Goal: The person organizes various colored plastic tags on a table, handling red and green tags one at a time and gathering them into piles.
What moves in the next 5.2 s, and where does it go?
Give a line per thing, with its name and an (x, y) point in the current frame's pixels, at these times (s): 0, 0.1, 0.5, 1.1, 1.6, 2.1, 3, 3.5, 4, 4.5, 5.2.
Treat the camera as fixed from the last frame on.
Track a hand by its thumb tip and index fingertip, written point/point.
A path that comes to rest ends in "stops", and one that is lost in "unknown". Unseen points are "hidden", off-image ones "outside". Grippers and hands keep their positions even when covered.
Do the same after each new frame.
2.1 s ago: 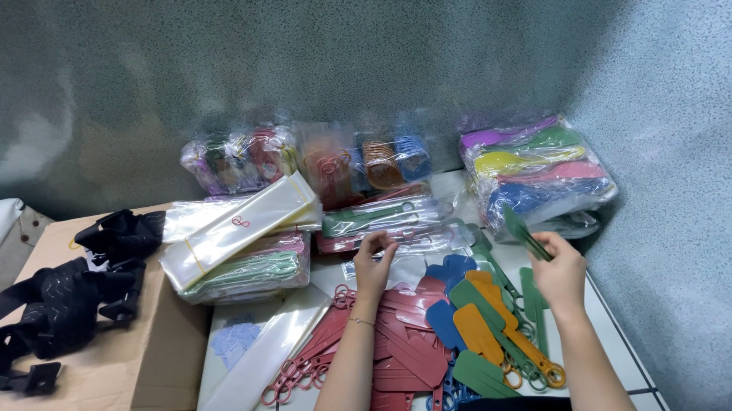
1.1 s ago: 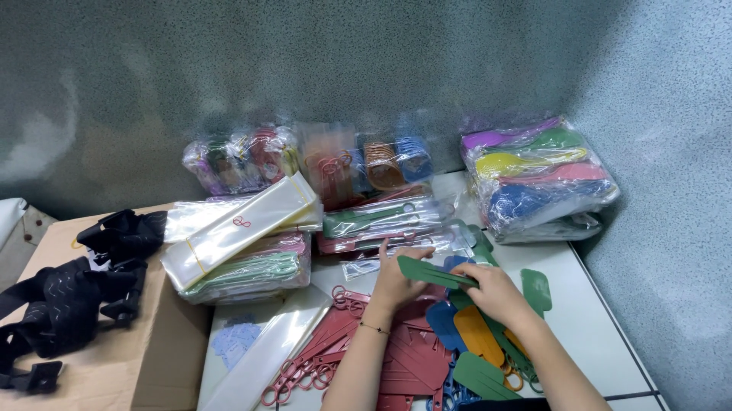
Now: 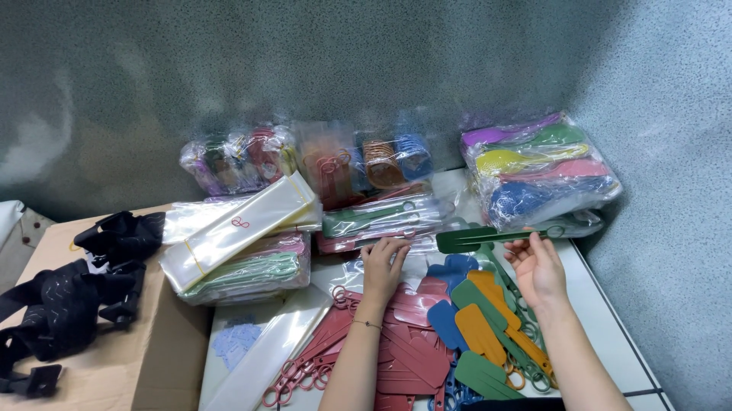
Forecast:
green plastic spatula-shaped tag: (498, 237) (496, 234) (501, 229) (501, 230) (501, 231) (499, 233) (490, 240) (481, 245) (444, 262) (469, 242) (461, 252)
clear plastic sleeve: (383, 272) (382, 271) (382, 273) (382, 273) (382, 272) (382, 272) (383, 272) (385, 273) (388, 269) (393, 268) (416, 261)
left hand: (409, 246)/(411, 244) (409, 246)/(411, 244) (412, 252)/(406, 245) (412, 251)/(408, 248) (414, 254)/(409, 249) (414, 253)/(409, 247) (416, 254)/(410, 246) (420, 258)/(416, 247) (424, 259)/(420, 248) (424, 256)/(395, 226) (425, 268)/(423, 233)
right hand: (535, 235)/(526, 232) (537, 235)/(526, 232) (542, 234)/(536, 246) (542, 233)/(535, 244) (543, 233)/(535, 241) (539, 234)/(532, 241) (530, 236)/(520, 240) (515, 239)/(508, 244) (469, 262)/(464, 261) (502, 241)/(489, 256) (503, 240)/(498, 240)

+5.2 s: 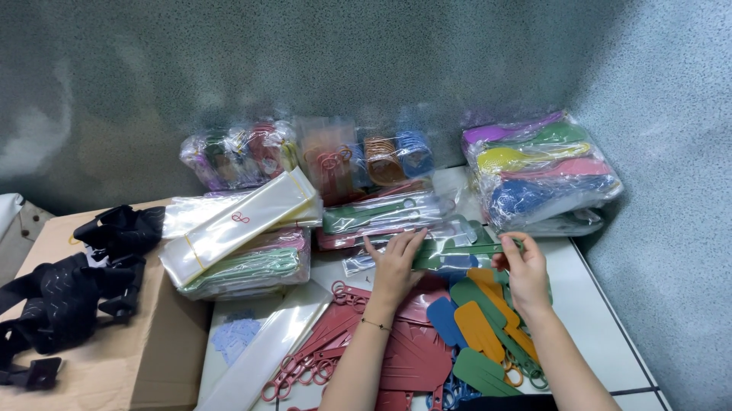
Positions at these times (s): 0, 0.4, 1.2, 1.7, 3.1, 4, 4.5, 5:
green plastic spatula-shaped tag: (463, 250) (446, 259) (443, 230) (424, 251) (404, 250) (401, 249) (397, 245) (407, 248)
clear plastic sleeve: (417, 258) (435, 261) (443, 232) (426, 252) (411, 253) (408, 252) (405, 249) (412, 252)
left hand: (427, 266)/(425, 230) (443, 275)/(442, 242) (394, 254)/(404, 229) (383, 238)/(379, 232) (394, 240)/(389, 234) (405, 246)/(405, 240) (421, 256)/(419, 248) (390, 235)/(402, 238)
right hand: (506, 238)/(501, 238) (490, 246)/(483, 246) (468, 267)/(467, 256) (477, 268)/(475, 256) (464, 276)/(461, 263) (453, 278)/(455, 255) (450, 279)/(451, 256) (461, 276)/(460, 262)

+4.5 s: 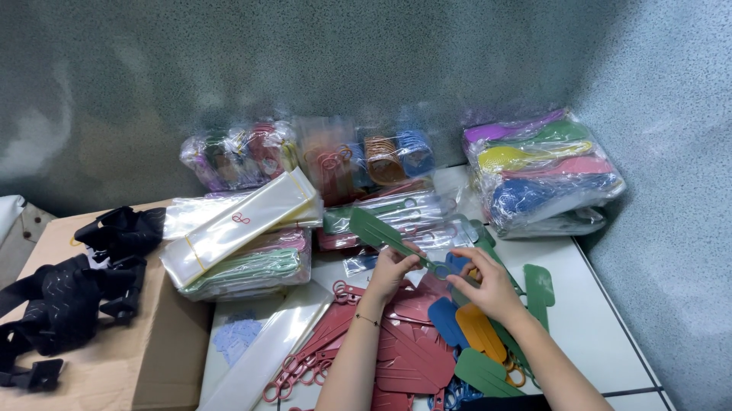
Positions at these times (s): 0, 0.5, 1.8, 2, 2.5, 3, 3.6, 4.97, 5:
green plastic spatula-shaped tag: (397, 243) (406, 247) (432, 235) (429, 236) (384, 225) (382, 221) stops
clear plastic sleeve: (405, 248) (412, 250) (441, 241) (438, 242) (392, 224) (389, 219) stops
left hand: (421, 255)/(419, 246) (390, 234)/(402, 237) (415, 248)/(426, 237) (409, 244)/(418, 237) (374, 241)/(381, 232) (400, 247)/(389, 238) (416, 258)/(414, 242) (395, 243)/(385, 229) (394, 243)/(382, 227)
right hand: (450, 277)/(451, 254) (461, 274)/(460, 260) (488, 254)/(482, 231) (491, 253)/(482, 231) (500, 246)/(495, 229) (498, 247)/(490, 236) (495, 247)/(487, 238) stops

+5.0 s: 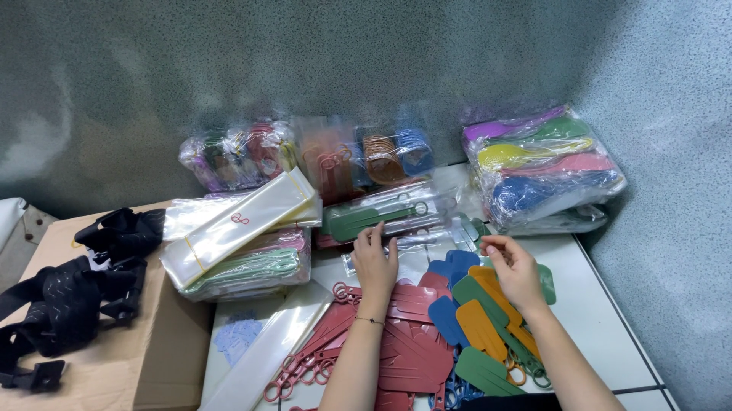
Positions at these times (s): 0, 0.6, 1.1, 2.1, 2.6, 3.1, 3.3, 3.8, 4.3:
green plastic spatula-shaped tag: (377, 218) (371, 216) (363, 206) (369, 215) (367, 209) stops
clear plastic sleeve: (385, 216) (380, 214) (373, 205) (378, 213) (375, 207) stops
left hand: (394, 242)/(382, 226) (396, 249)/(382, 229) (390, 222)/(367, 205) (395, 222)/(381, 198) (405, 316)/(400, 290) (298, 311)/(307, 316) (289, 324)/(294, 306) (291, 323)/(293, 326) (309, 315)/(302, 320)

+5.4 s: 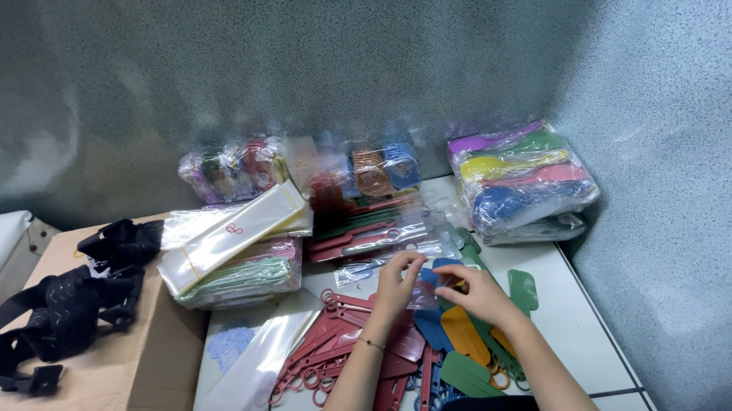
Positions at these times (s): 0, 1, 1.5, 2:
clear plastic sleeve: (395, 291) (386, 273) stops
left hand: (423, 258)/(428, 261) (397, 255)/(397, 251) (391, 252)/(393, 256) (397, 254)/(395, 254)
right hand: (435, 290)/(433, 272) (505, 271)/(512, 271) (511, 287)/(551, 296) (513, 290)/(538, 288)

